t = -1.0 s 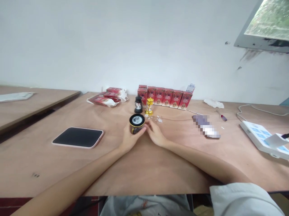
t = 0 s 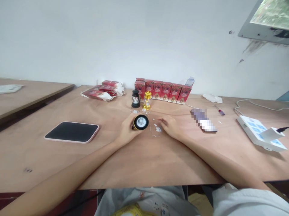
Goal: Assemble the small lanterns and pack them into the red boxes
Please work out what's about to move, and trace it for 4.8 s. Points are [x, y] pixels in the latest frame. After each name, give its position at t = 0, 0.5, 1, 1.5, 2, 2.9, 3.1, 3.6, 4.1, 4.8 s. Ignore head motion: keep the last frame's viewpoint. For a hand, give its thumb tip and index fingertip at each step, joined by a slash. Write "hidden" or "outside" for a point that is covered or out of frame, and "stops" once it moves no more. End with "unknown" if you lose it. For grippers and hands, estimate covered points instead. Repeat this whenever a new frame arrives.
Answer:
small silver button battery: [154, 119] [154, 121] [150, 117] [147, 118] hidden hidden hidden hidden hidden hidden
small silver button battery: hidden hidden hidden hidden hidden [159, 125] [152, 116] [146, 119] hidden hidden
right hand: [160, 122]/[156, 120] [154, 120]/[154, 121] [151, 117]/[152, 119] [151, 118]/[149, 119] [165, 126]/[158, 128] [160, 127]/[163, 130] [152, 118]/[154, 120] [149, 121]/[147, 122] [160, 132]/[159, 130] [161, 128]/[157, 130]

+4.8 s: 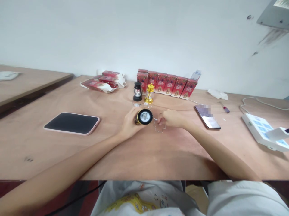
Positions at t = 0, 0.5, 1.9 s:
small silver button battery: [158, 122] [155, 108] hidden
right hand: [163, 122]/[158, 125] [157, 111]/[156, 113] [163, 120]/[156, 121]

